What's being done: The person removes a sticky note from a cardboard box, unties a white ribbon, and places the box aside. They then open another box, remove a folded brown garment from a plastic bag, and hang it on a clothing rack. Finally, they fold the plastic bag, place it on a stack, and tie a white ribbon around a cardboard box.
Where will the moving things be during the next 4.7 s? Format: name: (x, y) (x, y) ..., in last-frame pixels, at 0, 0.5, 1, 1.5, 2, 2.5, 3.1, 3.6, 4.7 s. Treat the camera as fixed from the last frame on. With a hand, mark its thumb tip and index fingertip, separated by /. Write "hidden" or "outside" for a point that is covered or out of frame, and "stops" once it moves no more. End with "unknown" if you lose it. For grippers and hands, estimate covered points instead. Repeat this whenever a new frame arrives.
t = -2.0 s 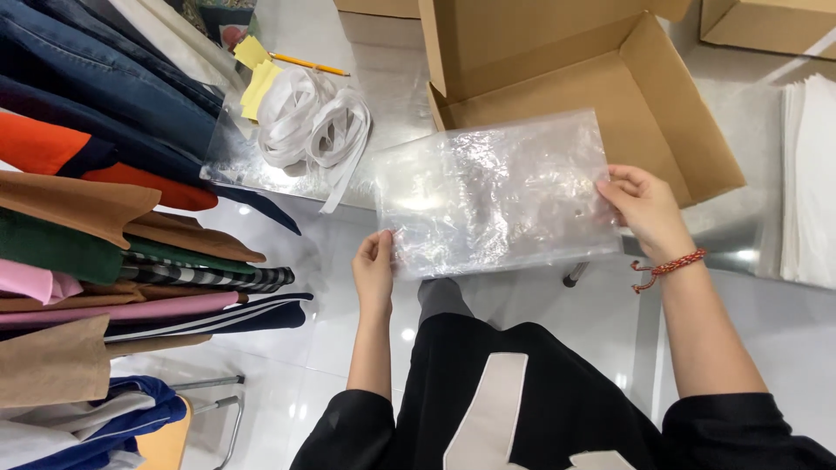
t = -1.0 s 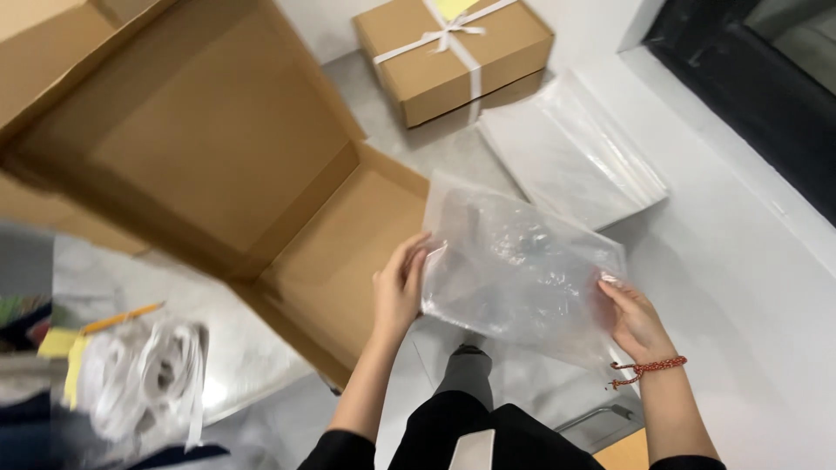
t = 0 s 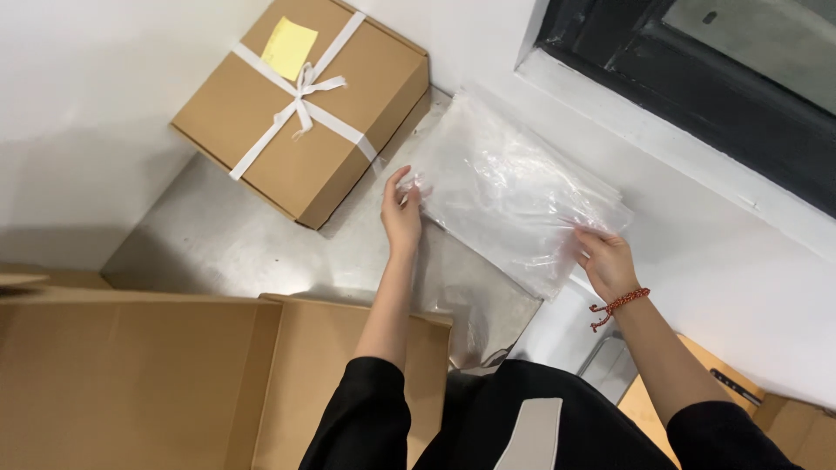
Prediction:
clear plastic bag: (516, 193) (503, 198) (498, 212) (501, 214) (507, 213) (500, 214) (501, 210) (506, 196) (508, 201)
left hand: (413, 191)/(404, 167) (423, 201)/(414, 183) (469, 182)/(463, 156) (489, 172)/(491, 147) (470, 167)/(481, 146) (469, 166)/(474, 153) (474, 168)/(481, 147) (480, 159)/(485, 140) (475, 164)/(474, 144)
right hand: (574, 232)/(580, 225) (577, 210)/(576, 187) (514, 219)/(508, 190) (530, 211)/(514, 184) (496, 166)/(482, 151) (463, 184)/(463, 145) (467, 209)/(489, 153) (486, 230)/(510, 176) (512, 272)/(541, 210)

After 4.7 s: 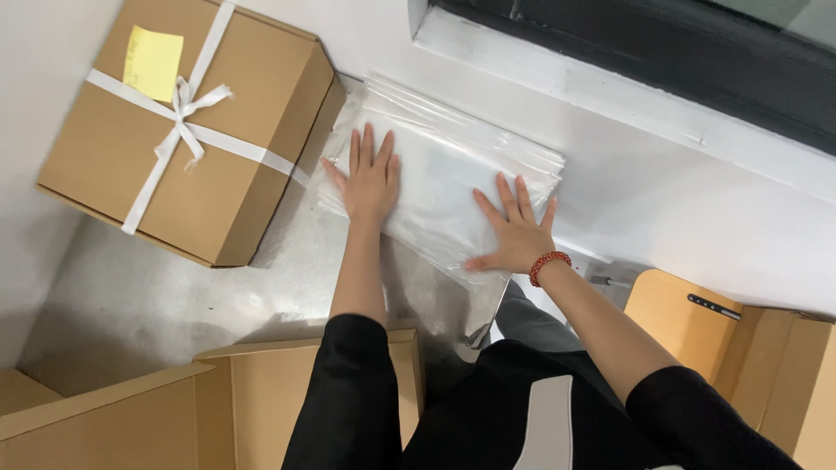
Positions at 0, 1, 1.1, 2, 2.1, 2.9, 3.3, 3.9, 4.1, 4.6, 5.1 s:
clear plastic bag: (441, 189) (454, 206) stops
plain cardboard mailer box: (268, 411) (268, 411) (268, 411) (275, 449) (265, 451) (254, 460) (280, 459) (278, 443) (278, 444) outside outside
left hand: (395, 158)/(392, 135) outside outside outside outside outside outside outside outside outside outside
right hand: (457, 269)/(475, 194) (399, 300)/(369, 264) (370, 330)/(333, 306) (193, 461)/(164, 446) outside/(170, 459) (299, 458)/(268, 457) (401, 418)/(388, 388) (353, 440)/(345, 391) (346, 441)/(354, 393) outside outside

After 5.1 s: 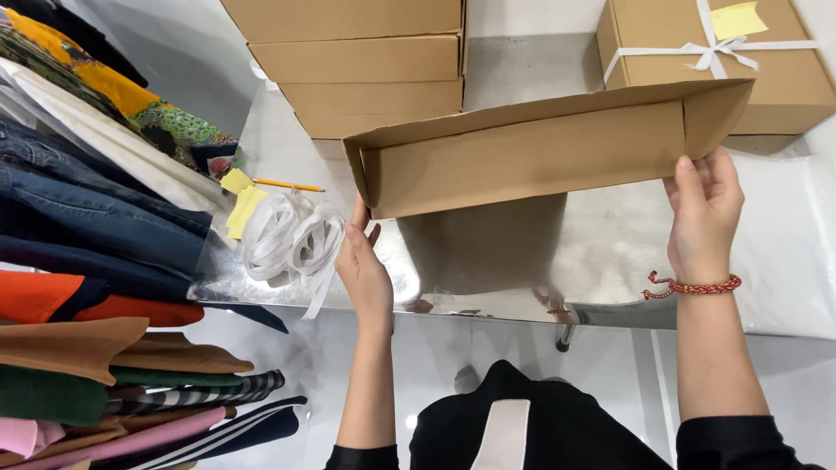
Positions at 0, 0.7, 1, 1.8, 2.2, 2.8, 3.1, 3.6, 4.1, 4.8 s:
plain cardboard mailer box: (529, 154) (523, 157) (523, 156) (625, 184) (770, 8) outside outside outside outside outside
left hand: (346, 227)/(360, 196) (358, 184)/(360, 164) (379, 188)/(359, 162) (485, 158)/(464, 134) (556, 50)/(527, 6) outside outside outside outside outside
right hand: (683, 159)/(687, 138) (697, 132)/(690, 129) (660, 151)/(693, 103) (798, 196)/(819, 174) outside outside outside outside outside outside

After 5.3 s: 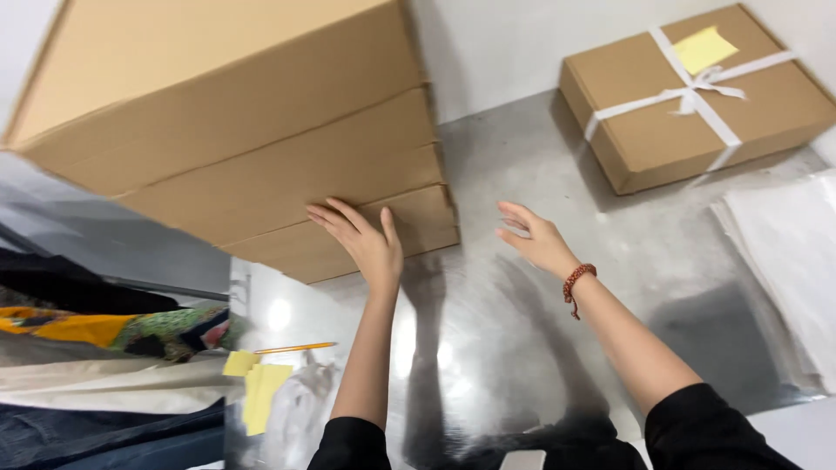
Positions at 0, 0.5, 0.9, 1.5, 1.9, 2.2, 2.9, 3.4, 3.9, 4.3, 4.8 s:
cardboard box with white ribbon: (695, 98) (695, 98) (678, 113) (613, 165) (577, 207) (589, 240) (546, 338) (557, 338) stops
yellow sticky note: (703, 50) (703, 50) (703, 50) (703, 50) (703, 50) (703, 50) (703, 50) (553, 261) (481, 342) (432, 371) (305, 435)
white ribbon: (692, 87) (692, 87) (692, 87) (624, 162) (578, 210) (590, 248) (547, 356) (553, 353) stops
left hand: (382, 208)/(330, 197) (602, 190)/(595, 195) (601, 169)/(590, 181) (561, 259)/(555, 273) (532, 316)/(525, 324) (532, 352)/(529, 363) (460, 454)/outside (486, 441)/(478, 435) (486, 423)/(481, 402) (428, 421)/(417, 404) (291, 469)/(287, 455)
right hand: (497, 235)/(500, 202) (714, 233)/(707, 225) (710, 253)/(716, 231) (747, 236)/(745, 226) (743, 245)/(726, 237) (747, 286)/(761, 269) (608, 294)/(607, 271) (578, 275)/(583, 271) (487, 381)/(490, 377) (437, 419)/(426, 415) (380, 409)/(372, 408)

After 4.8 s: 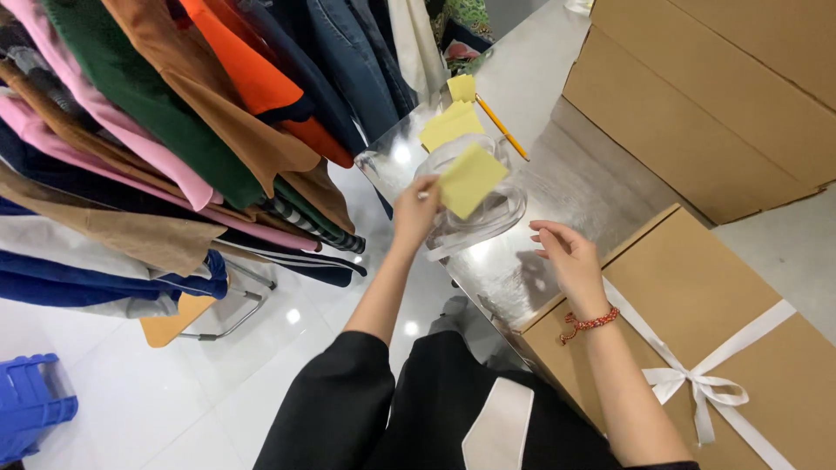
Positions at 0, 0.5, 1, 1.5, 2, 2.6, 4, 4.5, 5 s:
yellow sticky note: (470, 180) (451, 105) (459, 125) (451, 128) stops
white ribbon: (690, 377) (690, 377) (690, 377) (690, 377) (690, 377) (679, 380) (663, 364) (664, 364) (667, 377)
left hand: (435, 186)/(440, 176) (421, 110)/(425, 105) (430, 133)/(436, 127) (430, 133)/(421, 103) (469, 134)/(464, 113) (637, 414)/(655, 386) (613, 355)/(628, 349) (648, 407)/(647, 362) (657, 418)/(655, 364)
right hand: (542, 233)/(534, 225) (547, 206)/(538, 198) (548, 197)/(540, 189) (544, 211)/(537, 202) (595, 274)/(590, 261) (654, 421)/(672, 411) (607, 412)/(616, 418) (610, 417)/(633, 415) (608, 437)/(620, 420)

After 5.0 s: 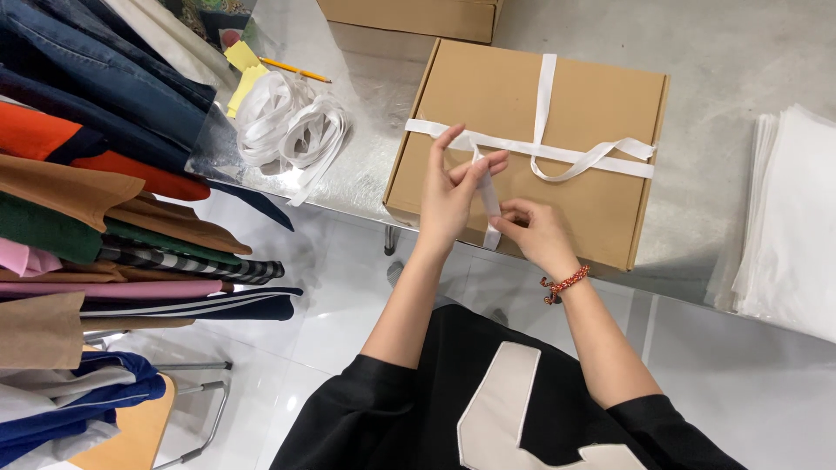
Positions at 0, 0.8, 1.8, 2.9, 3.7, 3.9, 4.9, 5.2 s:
cardboard box with white ribbon: (529, 153) (529, 153) (529, 153) (529, 153) (525, 162) (537, 157) (595, 161) (591, 187)
white ribbon: (496, 148) (513, 148) (532, 155) (520, 144) (508, 153) (531, 156) (591, 137) (602, 151)
left hand: (481, 162)/(459, 127) (355, 190)/(334, 181) (513, 147)/(509, 128) (521, 135)/(521, 134) (410, 129)/(408, 128) (426, 151)/(415, 146) (508, 165)/(521, 136) (596, 161)/(589, 142)
right hand: (492, 224)/(496, 209) (494, 246)/(487, 241) (548, 194)/(552, 181) (539, 122)/(524, 107) (572, 182)/(562, 173) (632, 194)/(626, 186) (646, 210)/(650, 217) (681, 219)/(679, 226)

